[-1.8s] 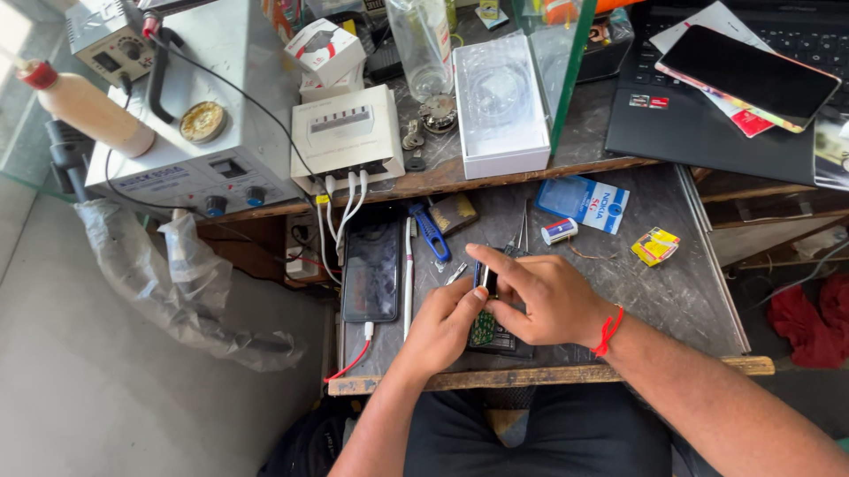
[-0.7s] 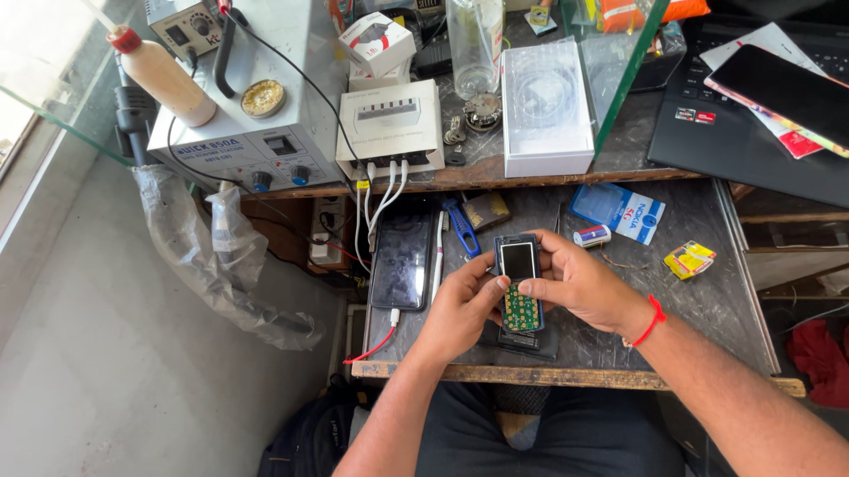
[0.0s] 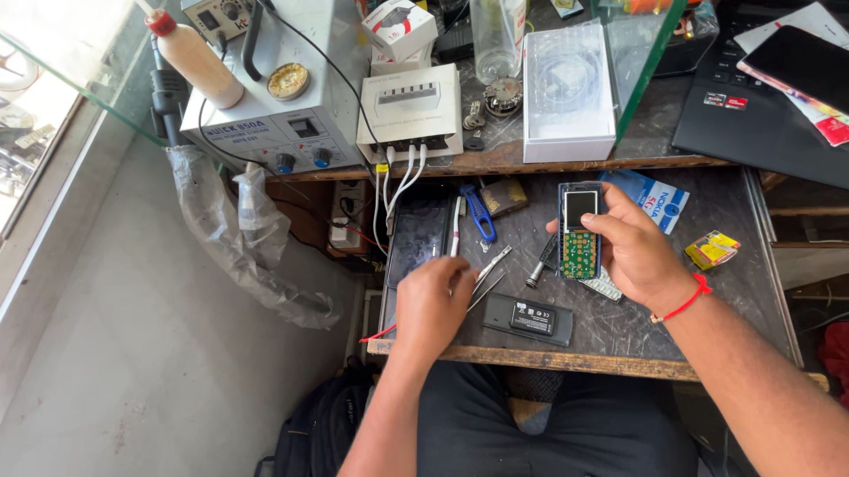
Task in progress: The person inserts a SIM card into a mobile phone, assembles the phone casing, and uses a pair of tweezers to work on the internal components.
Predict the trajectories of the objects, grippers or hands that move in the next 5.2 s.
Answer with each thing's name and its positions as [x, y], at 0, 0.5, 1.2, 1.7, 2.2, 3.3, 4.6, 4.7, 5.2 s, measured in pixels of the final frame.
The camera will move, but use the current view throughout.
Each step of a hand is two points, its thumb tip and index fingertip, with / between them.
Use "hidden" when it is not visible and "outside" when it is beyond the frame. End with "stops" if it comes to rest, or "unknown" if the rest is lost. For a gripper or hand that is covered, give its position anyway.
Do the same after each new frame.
blue Nokia keypad phone: [580, 232] [600, 231] [604, 234] [605, 236] [614, 227] [617, 227] [599, 252] [602, 249] [603, 245]
black phone battery: [532, 318] [532, 318] [545, 320] [550, 325] [598, 248] [613, 247] [600, 268] stops
left hand: [473, 274]/[465, 267] [521, 324]/[523, 305] [540, 328]/[533, 310] [533, 306]/[543, 300] [605, 244]/[602, 227] [619, 278]/[612, 226] [586, 249]/[591, 204] [590, 244]/[594, 200] [609, 260]/[597, 190]
right hand: [589, 215]/[570, 195] [588, 214]/[583, 183] [625, 191]/[569, 185] [624, 192]/[570, 185] [641, 183]/[583, 173] [648, 173]/[585, 183] [628, 194]/[567, 214] [635, 188]/[574, 211] [639, 188]/[581, 219]

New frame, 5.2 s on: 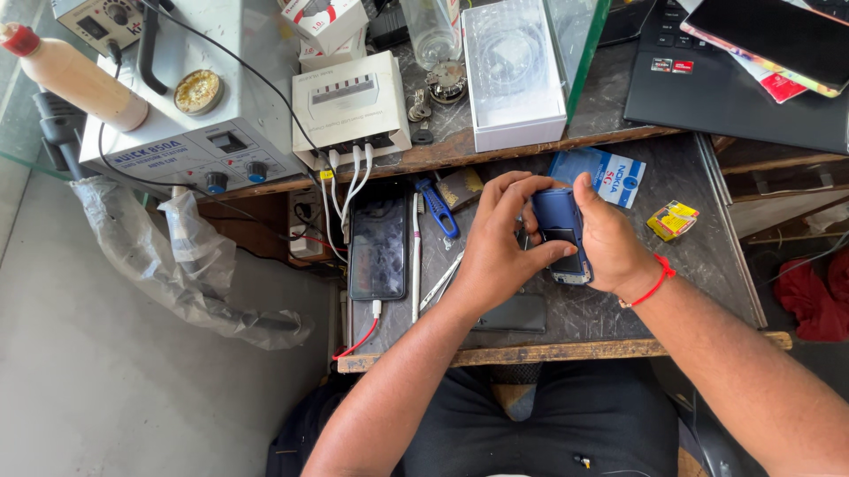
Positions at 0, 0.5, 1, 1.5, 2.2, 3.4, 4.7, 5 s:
blue Nokia keypad phone: [562, 236] [555, 236] [561, 230] [529, 218] [534, 213] [557, 203] stops
metal tweezers: [443, 290] [443, 290] [443, 290] [454, 282] [468, 272] [553, 229] [550, 238] [551, 239]
left hand: [570, 252]/[549, 182] [562, 241]/[542, 191] [562, 231]/[530, 195] [510, 208]/[512, 195] [449, 301]/[438, 285] [534, 246]/[556, 226] stops
right hand: [591, 173]/[538, 210] [577, 181]/[529, 214] [566, 177]/[526, 181] [555, 192]/[532, 180] [545, 184]/[525, 182] [574, 181]/[548, 184] stops

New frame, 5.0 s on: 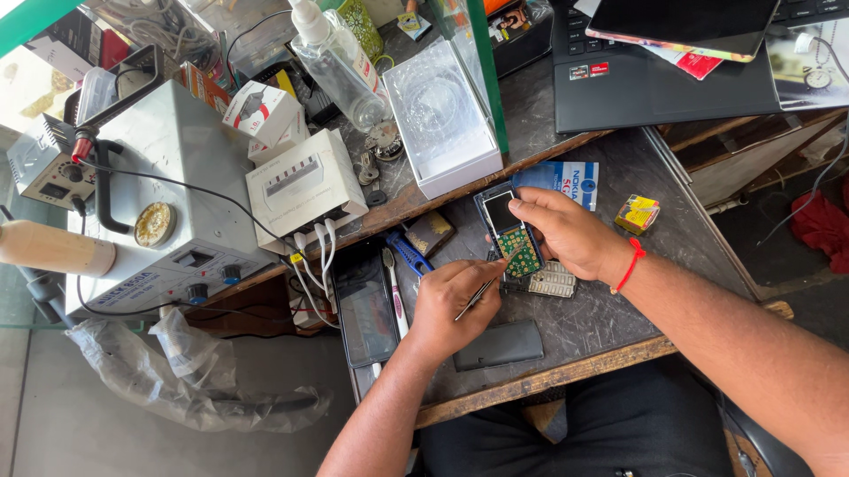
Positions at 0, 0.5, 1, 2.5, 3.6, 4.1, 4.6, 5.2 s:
blue Nokia keypad phone: [509, 232] [508, 233] [507, 234] [524, 214] [512, 237] stops
metal tweezers: [479, 294] [478, 293] [476, 292] [457, 299] [474, 301] stops
right hand: [513, 203]/[497, 213] [513, 201]/[496, 207] [516, 199]/[497, 212] [522, 179]/[511, 216] [525, 200]/[502, 220] stops

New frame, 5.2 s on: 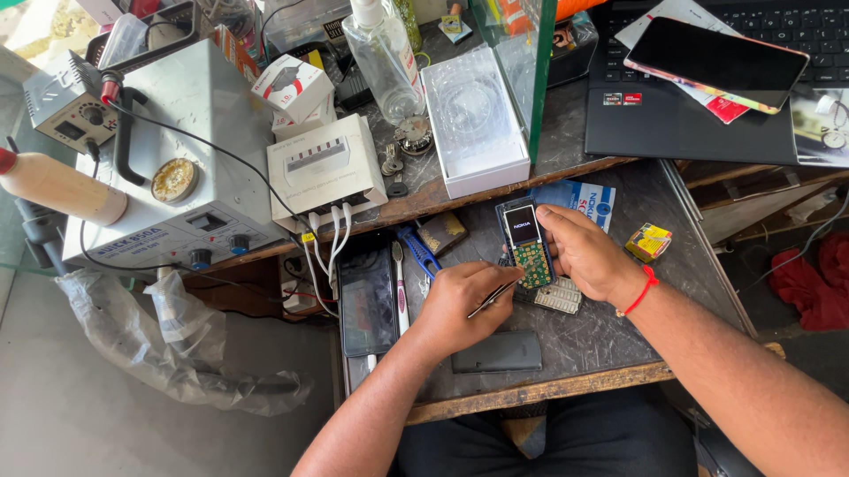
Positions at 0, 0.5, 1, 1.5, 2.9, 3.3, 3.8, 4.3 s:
blue Nokia keypad phone: [527, 244] [531, 243] [530, 195] [530, 198] [541, 196] stops
metal tweezers: [494, 297] [429, 252] [420, 248] [410, 237] [442, 264] [423, 254] [429, 239] [434, 262]
left hand: [507, 296]/[517, 269] [438, 240]/[435, 222] [427, 236]/[419, 223] [427, 226]/[421, 220] [447, 258]/[444, 232] [433, 247]/[431, 230] [438, 255]/[443, 232] [444, 263]/[447, 247]
right hand: [542, 210]/[517, 224] [538, 216]/[512, 220] [544, 145]/[511, 156] [545, 158]/[512, 171] [565, 145]/[524, 164] [558, 152]/[519, 169] [552, 152]/[513, 172] [562, 151]/[519, 169]

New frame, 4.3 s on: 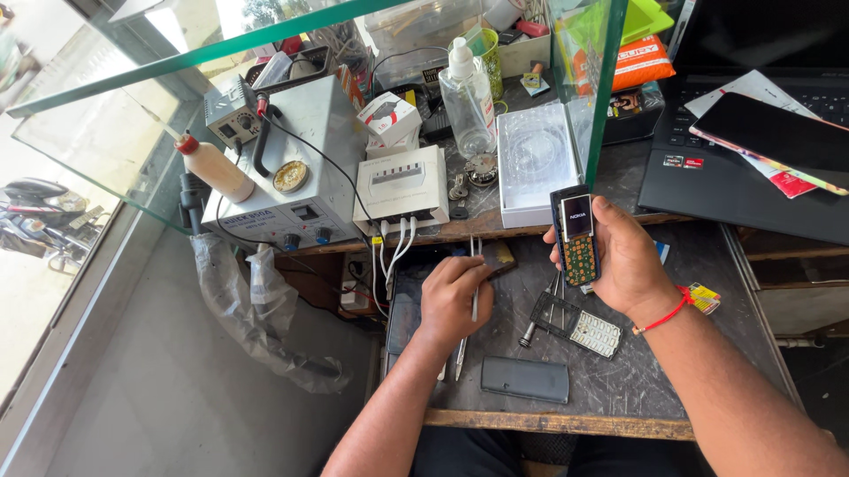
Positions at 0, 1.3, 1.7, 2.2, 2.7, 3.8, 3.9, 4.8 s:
blue Nokia keypad phone: [576, 237] [573, 237] [571, 238] [571, 238] [568, 239] [573, 236] [571, 234] [536, 254]
metal tweezers: [475, 278] [477, 276] [460, 262] [466, 267] [468, 271] [476, 273] [455, 244] [448, 214]
left hand: [484, 281]/[488, 266] [484, 280]/[489, 270] [468, 257]/[465, 240] [474, 265]/[472, 252] [475, 270]/[472, 261] [488, 249]/[491, 245] [476, 220]/[479, 220] [449, 201]/[450, 206]
right hand: [603, 198]/[564, 209] [598, 198]/[560, 213] [596, 200]/[558, 215] [596, 201]/[558, 216] [593, 201]/[557, 215] [600, 208]/[565, 207] [597, 208]/[563, 208] [560, 222]/[524, 237]

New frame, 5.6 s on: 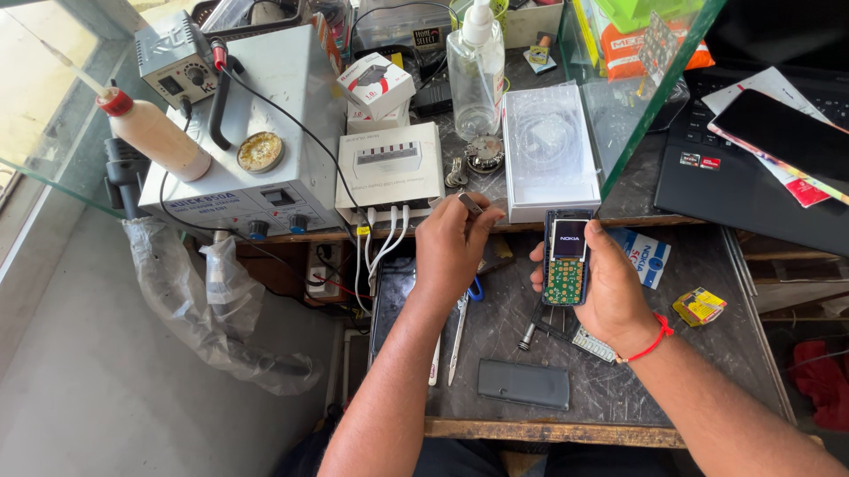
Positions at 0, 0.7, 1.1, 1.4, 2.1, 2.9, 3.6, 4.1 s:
metal tweezers: [478, 209] [456, 205] [456, 206] [453, 204] [449, 203] [454, 205] stops
left hand: [498, 211]/[483, 206] [478, 202]/[469, 203] [477, 203]/[469, 204] [477, 202]/[467, 204] [472, 198]/[464, 201] [476, 202]/[468, 204] stops

